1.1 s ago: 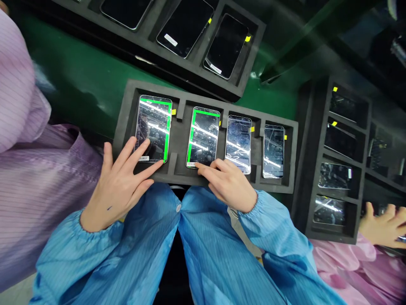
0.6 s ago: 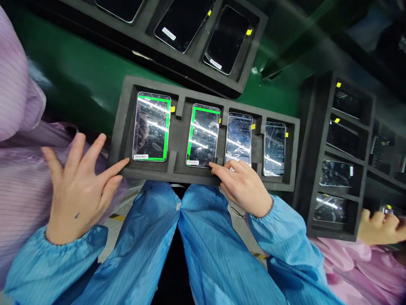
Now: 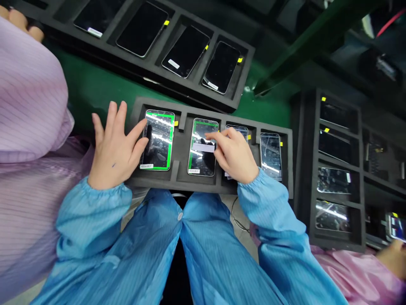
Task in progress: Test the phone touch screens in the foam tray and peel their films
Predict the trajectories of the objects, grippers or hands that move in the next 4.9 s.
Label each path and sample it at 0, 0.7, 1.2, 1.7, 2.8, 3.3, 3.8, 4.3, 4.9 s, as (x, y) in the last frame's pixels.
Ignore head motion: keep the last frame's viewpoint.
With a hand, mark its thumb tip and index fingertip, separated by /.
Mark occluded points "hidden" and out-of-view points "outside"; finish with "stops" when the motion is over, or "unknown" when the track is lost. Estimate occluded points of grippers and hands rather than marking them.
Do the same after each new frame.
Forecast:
left hand: (145, 138)/(147, 121) (147, 132)/(151, 109) (147, 132)/(153, 109) (146, 132)/(152, 110) (148, 132)/(154, 119) (142, 178)/(145, 158) (140, 190)/(147, 167) (131, 186)/(140, 163) (164, 192)/(173, 168)
right hand: (219, 146)/(206, 140) (222, 167)/(207, 161) (231, 149)/(217, 135) (224, 152)/(215, 146) (227, 173)/(213, 171) (230, 175)/(217, 174) (231, 169)/(219, 173) stops

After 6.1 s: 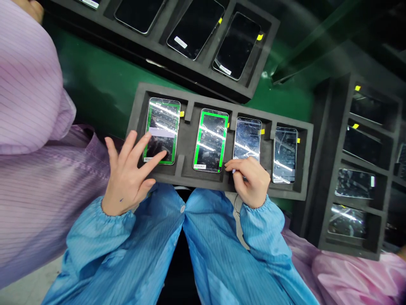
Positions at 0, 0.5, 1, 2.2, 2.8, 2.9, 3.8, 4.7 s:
left hand: (156, 178)/(166, 150) (154, 175)/(165, 152) (160, 185)/(174, 163) (154, 161)/(163, 133) (148, 161)/(159, 131) (147, 162)/(159, 132) (146, 161)/(156, 131) (150, 161)/(156, 131)
right hand: (239, 168)/(225, 172) (239, 168)/(225, 172) (238, 168)/(226, 173) (230, 168)/(215, 165) (224, 183)/(212, 180) (226, 184)/(215, 181) (213, 170)/(210, 147) (229, 175)/(224, 171)

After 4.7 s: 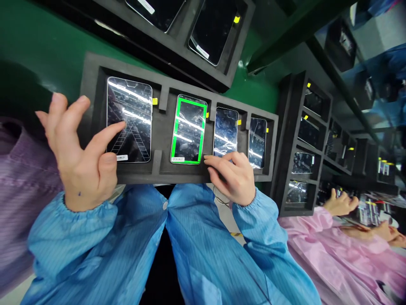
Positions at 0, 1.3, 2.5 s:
left hand: (117, 160)/(122, 122) (86, 136)/(73, 107) (81, 139)/(70, 107)
right hand: (210, 166)/(205, 163) (194, 112)/(181, 102) (207, 149)/(195, 144)

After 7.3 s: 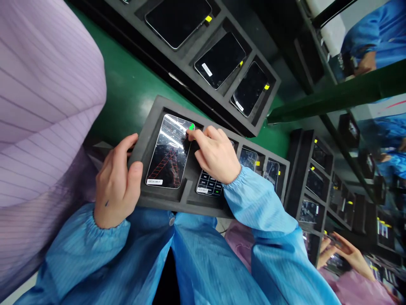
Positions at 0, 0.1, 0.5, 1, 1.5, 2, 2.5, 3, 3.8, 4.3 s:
right hand: (199, 147)/(189, 140) (196, 150)/(186, 144) (178, 168)/(170, 165) (149, 193)/(151, 192) (182, 135)/(169, 131) (179, 134)/(172, 134) (179, 161)/(173, 162) (179, 184)/(175, 182) (186, 184)/(182, 186) (240, 198)/(226, 193)

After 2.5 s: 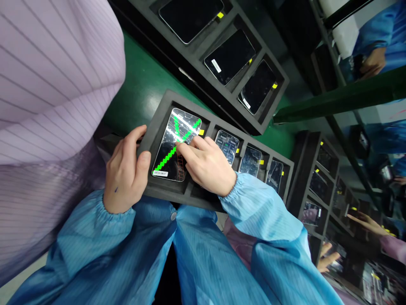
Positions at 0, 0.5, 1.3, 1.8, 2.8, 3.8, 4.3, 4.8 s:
right hand: (185, 154)/(179, 155) (184, 176)/(180, 175) (192, 177)/(187, 179) (244, 194)/(231, 188) (187, 118)/(177, 113) (185, 139)/(178, 138) (188, 159)/(180, 158) (188, 183)/(180, 178)

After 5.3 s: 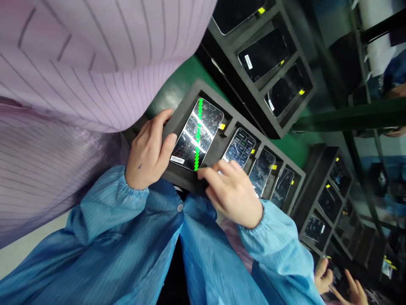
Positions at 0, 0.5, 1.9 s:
left hand: (173, 137)/(172, 110) (173, 138)/(173, 110) (214, 139)/(214, 123)
right hand: (210, 176)/(200, 174) (236, 136)/(224, 122) (290, 259)/(296, 259)

